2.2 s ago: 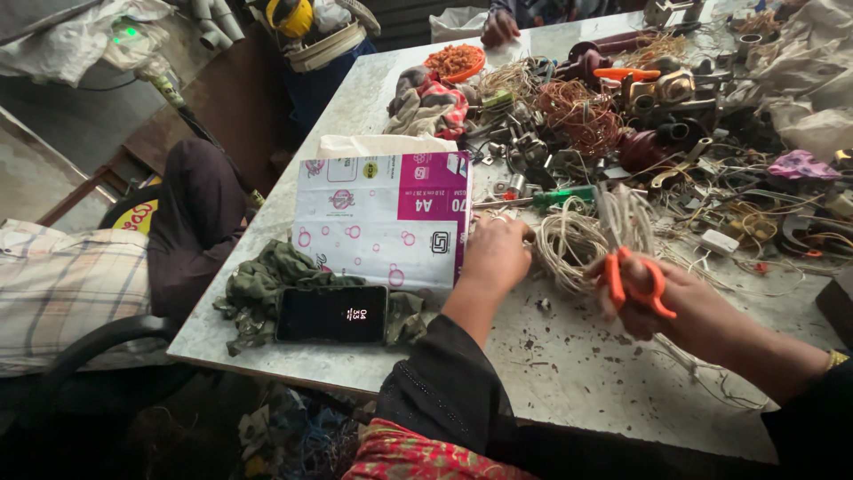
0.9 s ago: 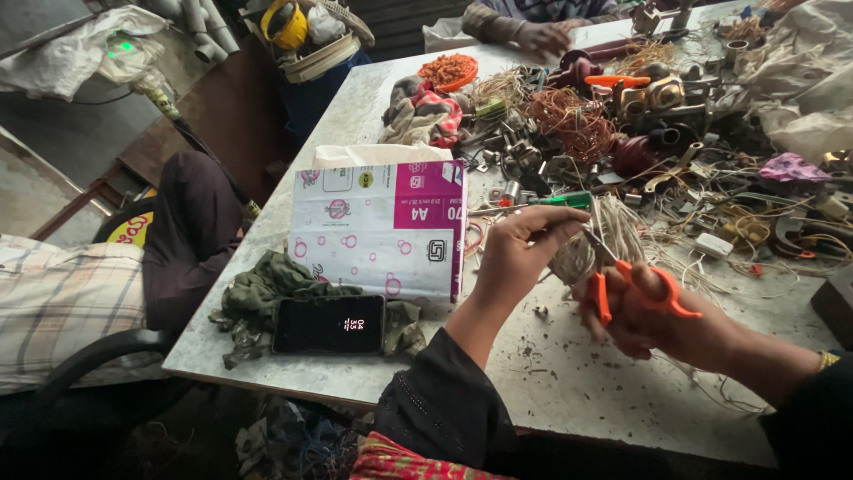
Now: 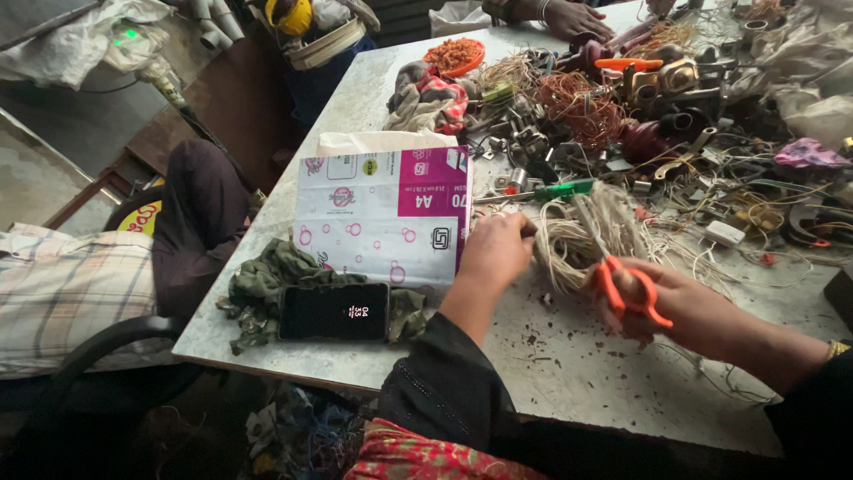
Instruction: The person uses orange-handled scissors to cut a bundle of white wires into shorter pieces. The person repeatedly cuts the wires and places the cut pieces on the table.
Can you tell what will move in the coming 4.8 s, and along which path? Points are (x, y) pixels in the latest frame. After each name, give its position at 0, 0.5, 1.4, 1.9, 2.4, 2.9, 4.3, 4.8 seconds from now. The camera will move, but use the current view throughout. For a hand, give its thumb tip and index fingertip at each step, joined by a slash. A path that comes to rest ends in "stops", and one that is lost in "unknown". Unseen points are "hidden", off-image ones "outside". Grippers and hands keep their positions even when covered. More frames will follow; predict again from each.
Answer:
orange-handled scissors: (613, 267) (598, 283) (613, 273) (607, 276) (618, 263) (622, 259) (613, 264) (616, 257)
bundle of white wires: (594, 237) (623, 236) (614, 229) (607, 229) (606, 224) stops
left hand: (533, 239)/(529, 232) (558, 241)/(578, 216) (563, 203)/(561, 190) (569, 203)/(564, 188) (571, 203)/(569, 187) (589, 215)/(588, 202) (568, 206)/(564, 199) (588, 222)/(581, 209)
right hand: (608, 278)/(586, 296) (604, 284)/(580, 308) (635, 264)/(587, 301) (614, 281)/(590, 304) (639, 255)/(591, 295) (646, 246)/(587, 288) (629, 251)/(589, 296) (638, 246)/(586, 290)

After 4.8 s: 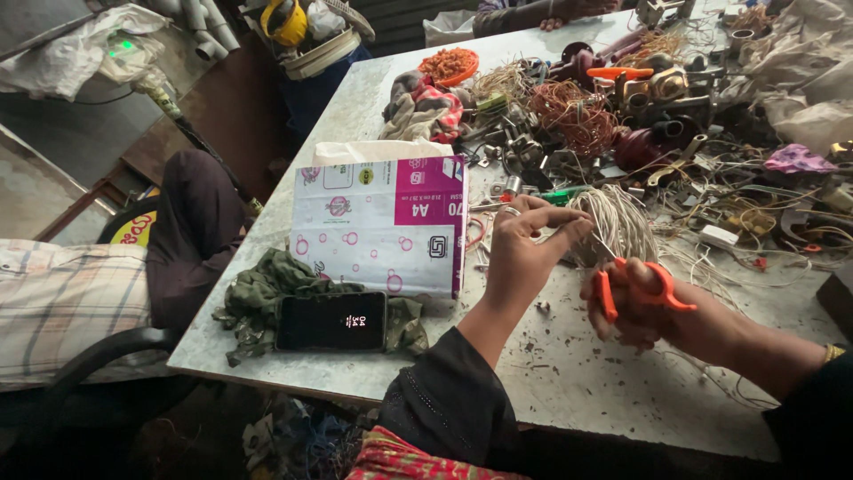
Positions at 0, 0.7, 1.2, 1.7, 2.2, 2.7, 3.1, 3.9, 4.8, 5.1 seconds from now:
orange-handled scissors: (617, 265) (631, 246) (633, 258) (613, 279) (610, 278) (609, 284) (617, 270) (649, 238) (632, 258) (619, 267)
bundle of white wires: (612, 228) (623, 225) (628, 227) (637, 235) (637, 236) (636, 236) (637, 230) (626, 230) (636, 230) (638, 233)
left hand: (589, 230)/(581, 217) (579, 229)/(554, 189) (583, 233)/(579, 226) (554, 211)/(545, 200) (551, 220)/(556, 201) (555, 204)/(555, 191) (584, 230)/(584, 215) (568, 216)/(569, 208) (586, 251)/(581, 243) (588, 239)/(587, 230)
right hand: (640, 254)/(587, 299) (648, 233)/(608, 264) (644, 253)/(604, 291) (618, 283)/(592, 302) (611, 280)/(585, 294) (620, 284)/(583, 304) (630, 274)/(591, 292) (659, 254)/(635, 260) (653, 242)/(598, 278) (631, 251)/(589, 293)

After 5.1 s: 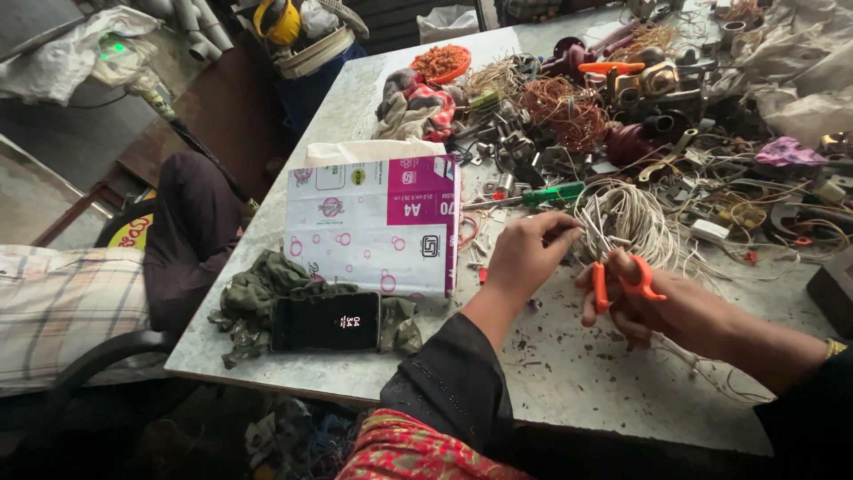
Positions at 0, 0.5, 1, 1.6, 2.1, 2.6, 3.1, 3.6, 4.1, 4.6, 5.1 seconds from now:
left hand: (578, 232)/(578, 224) (560, 208)/(556, 206) (570, 213)/(564, 210) (581, 220)/(579, 215) (576, 215)/(574, 213) (579, 219)/(579, 215) (573, 213)/(574, 212) (582, 251)/(576, 240) (583, 235)/(576, 230) (588, 249)/(579, 237) (584, 233)/(574, 227)
right hand: (621, 244)/(580, 286) (615, 246)/(580, 294) (613, 249)/(582, 297) (626, 243)/(576, 285) (613, 263)/(578, 288) (625, 246)/(579, 292) (619, 262)/(588, 286) (621, 259)/(593, 282) (622, 260)/(591, 284) (617, 253)/(589, 281) (620, 259)/(592, 279)

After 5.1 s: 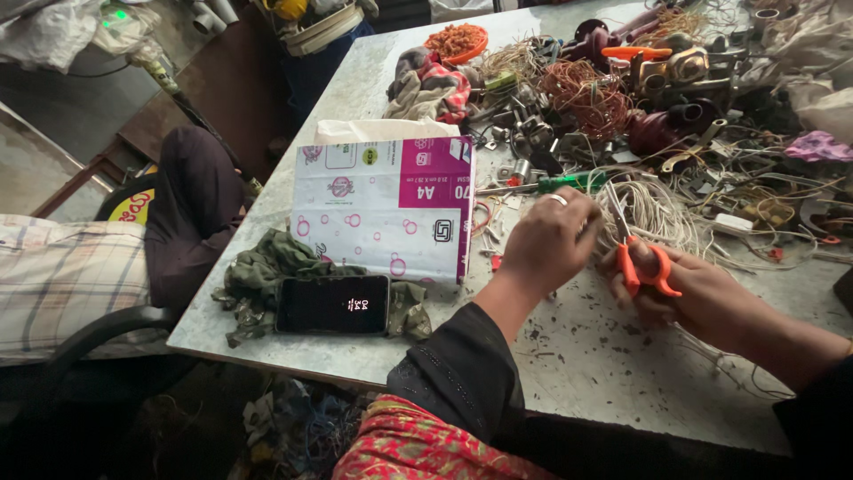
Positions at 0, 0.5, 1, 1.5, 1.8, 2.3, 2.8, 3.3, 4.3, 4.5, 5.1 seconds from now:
orange-handled scissors: (630, 247) (624, 253) (626, 265) (626, 255) (627, 251) (694, 207) (646, 232) (631, 242) (639, 242) stops
bundle of white wires: (645, 219) (634, 221) (628, 218) (637, 216) (638, 216) (626, 221) (629, 222) (635, 213) (629, 211) stops
left hand: (601, 221)/(590, 215) (573, 198)/(564, 189) (571, 197)/(561, 187) (595, 217)/(587, 206) (595, 214)/(589, 207) (593, 208)/(609, 189) (607, 227)/(601, 212) (588, 182)/(581, 181) (613, 191)/(599, 197) (619, 195)/(605, 196) (620, 192)/(612, 194)
right hand: (637, 249)/(606, 269) (630, 252)/(598, 280) (631, 263)/(600, 295) (642, 245)/(599, 284) (628, 256)/(607, 280) (681, 249)/(658, 236) (654, 244)/(619, 254) (644, 240)/(606, 268) (662, 223)/(607, 276) (671, 222)/(607, 273) (673, 226)/(596, 268)

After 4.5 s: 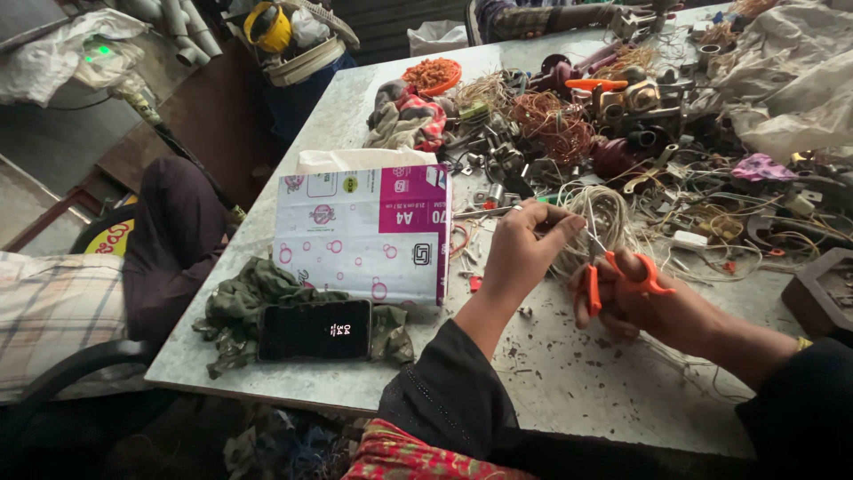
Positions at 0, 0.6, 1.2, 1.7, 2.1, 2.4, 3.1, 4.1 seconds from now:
left hand: (581, 221)/(570, 221) (582, 218)/(575, 219) (564, 215)/(556, 215) (564, 223)/(569, 209) (568, 232)/(563, 219) (565, 229)/(556, 222) (545, 204)/(541, 204) (574, 213)/(578, 204)
right hand: (628, 245)/(576, 293) (629, 249)/(565, 289) (610, 260)/(581, 279) (613, 273)/(582, 276) (612, 266)/(577, 283) (609, 265)/(576, 284) (604, 269)/(571, 286) (635, 246)/(569, 298)

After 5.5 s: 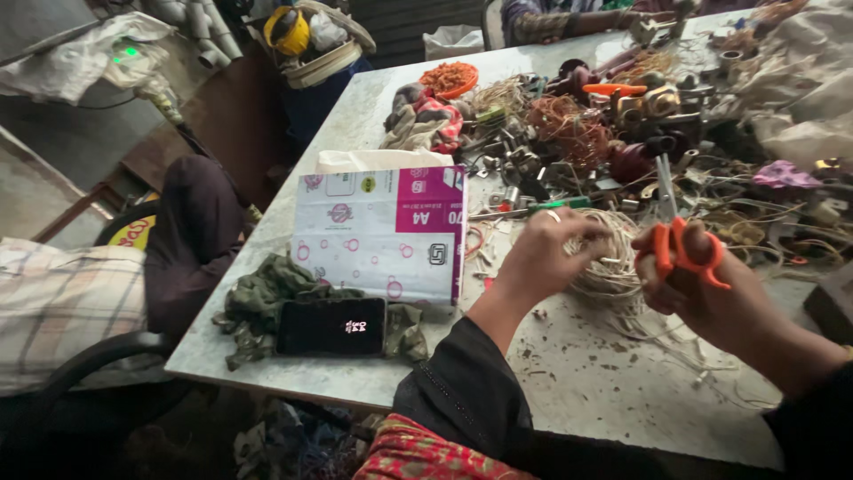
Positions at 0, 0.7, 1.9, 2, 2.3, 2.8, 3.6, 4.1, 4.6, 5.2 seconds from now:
orange-handled scissors: (673, 227) (622, 259) (613, 259) (620, 254) (645, 234) (620, 260) (612, 266) (610, 268) (657, 235) (665, 234)
left hand: (608, 249)/(604, 235) (579, 216)/(583, 201) (575, 213)/(574, 204) (554, 212)/(559, 200) (559, 212)/(557, 200) (589, 246)/(579, 232) (583, 217)/(579, 211) (583, 217)/(581, 213) (543, 224)/(552, 206) (589, 257)/(566, 242)
right hand: (687, 228)/(642, 247) (657, 256)/(593, 295) (622, 264)/(594, 285) (625, 270)/(600, 279) (663, 237)/(615, 254) (628, 269)/(592, 277) (640, 259)/(585, 301) (625, 264)/(589, 295) (651, 245)/(624, 252) (665, 240)/(627, 239)

